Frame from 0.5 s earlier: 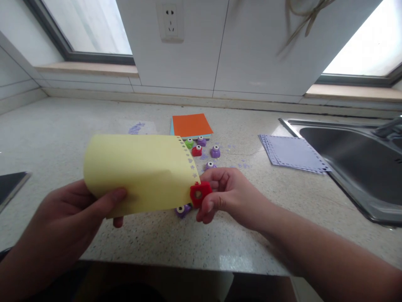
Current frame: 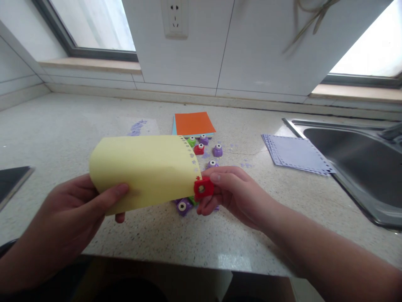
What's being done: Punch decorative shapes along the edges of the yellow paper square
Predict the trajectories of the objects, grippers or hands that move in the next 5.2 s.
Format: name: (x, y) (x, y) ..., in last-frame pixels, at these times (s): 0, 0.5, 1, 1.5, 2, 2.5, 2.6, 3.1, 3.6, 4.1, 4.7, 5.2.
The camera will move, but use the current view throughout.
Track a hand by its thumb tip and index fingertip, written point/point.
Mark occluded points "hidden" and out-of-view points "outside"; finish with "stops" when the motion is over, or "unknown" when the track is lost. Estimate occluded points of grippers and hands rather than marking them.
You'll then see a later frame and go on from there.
yellow paper square: (146, 170) (131, 200) (142, 271) (137, 274) (139, 270) (138, 268) (137, 269) (136, 266) (133, 267) (135, 266) (137, 267) (130, 275)
red craft punch: (203, 188) (187, 215) outside outside outside outside outside outside outside outside outside outside
left hand: (127, 186)/(127, 178) (55, 210)/(113, 217) outside outside outside outside outside outside outside outside outside outside
right hand: (201, 179)/(196, 188) (183, 204)/(180, 221) outside outside outside outside outside outside outside outside outside outside

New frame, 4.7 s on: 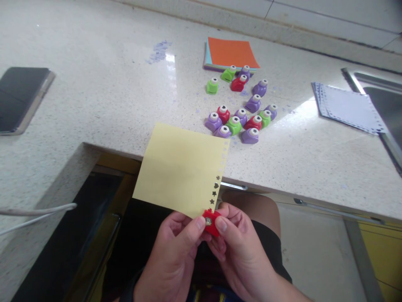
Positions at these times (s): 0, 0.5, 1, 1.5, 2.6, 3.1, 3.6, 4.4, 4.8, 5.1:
yellow paper square: (183, 169) (176, 173) (177, 174) (176, 176) (178, 177) (177, 178) (176, 181) (176, 178) (175, 175) (174, 174)
left hand: (206, 215)/(203, 222) (215, 216)/(217, 222) (214, 213)/(221, 222) (208, 216)/(207, 223) (200, 211)/(204, 223) (199, 217)/(204, 223) (198, 219)/(206, 220) (205, 223)/(210, 222) (202, 216)/(206, 219) (203, 214)/(206, 215)
right hand: (216, 216)/(220, 222) (216, 215)/(216, 218) (214, 219)/(215, 223) (213, 220)/(219, 223) (218, 219)/(221, 220) (213, 219)/(210, 218) (212, 223)/(206, 213) (214, 229)/(208, 222) (215, 219)/(208, 217) (214, 218)/(207, 220)

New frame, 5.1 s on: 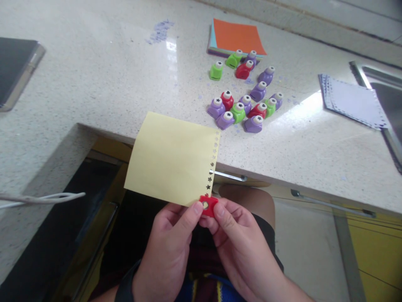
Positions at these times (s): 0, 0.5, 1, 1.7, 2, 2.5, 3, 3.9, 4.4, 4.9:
yellow paper square: (174, 159) (174, 161) (179, 165) (188, 172) (189, 172) (193, 174) (194, 178) (201, 186) (206, 178) (202, 165)
red craft punch: (209, 206) (211, 207) (216, 213) (221, 224) (222, 227) (226, 232) (230, 238) (239, 251) (246, 241) (234, 224)
left hand: (203, 200)/(206, 201) (207, 202)/(208, 208) (208, 208)/(210, 213) (214, 220)/(217, 226) (215, 220)/(219, 225) (218, 223)/(222, 227) (224, 231)/(225, 236) (240, 250)/(235, 247) (239, 236)/(238, 227) (226, 213)/(230, 212)
right hand: (215, 204)/(207, 205) (221, 203)/(212, 213) (224, 211)/(217, 215) (232, 225)/(225, 226) (234, 229)/(226, 230) (232, 238)/(229, 232) (237, 245)/(233, 238) (243, 255)/(241, 244) (267, 260)/(243, 232) (234, 238)/(245, 225)

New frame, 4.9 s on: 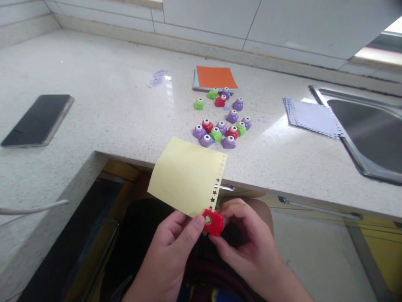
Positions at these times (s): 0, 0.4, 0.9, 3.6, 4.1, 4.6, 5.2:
yellow paper square: (188, 177) (192, 183) (241, 186) hidden hidden (245, 181) (249, 178)
red craft punch: (213, 222) (227, 232) (336, 166) (290, 157) (280, 162) stops
left hand: (204, 212)/(209, 212) (214, 217)/(219, 207) unknown
right hand: (215, 235)/(220, 222) (228, 239)/(226, 228) (346, 167)/(320, 153) (305, 132)/(290, 131) (275, 134)/(265, 127) (273, 137)/(264, 128) (273, 138)/(267, 129)

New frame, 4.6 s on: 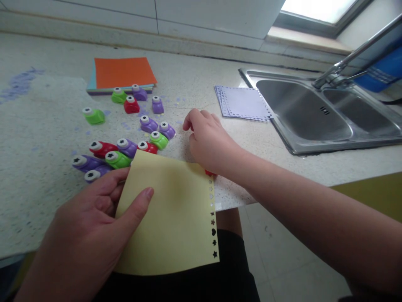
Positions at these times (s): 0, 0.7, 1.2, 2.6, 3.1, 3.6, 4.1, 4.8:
yellow paper square: (171, 213) (170, 212) hidden (171, 205) (171, 205) (168, 207) (167, 206) (168, 202)
left hand: (149, 196)/(140, 172) (154, 190)/(145, 173) unknown
right hand: (200, 139)/(186, 131) (201, 140)/(189, 132) (201, 137)/(190, 132) (200, 134)/(189, 131) (200, 134)/(191, 130) (194, 131)/(191, 133) (193, 129)/(192, 133) (190, 130)/(190, 137)

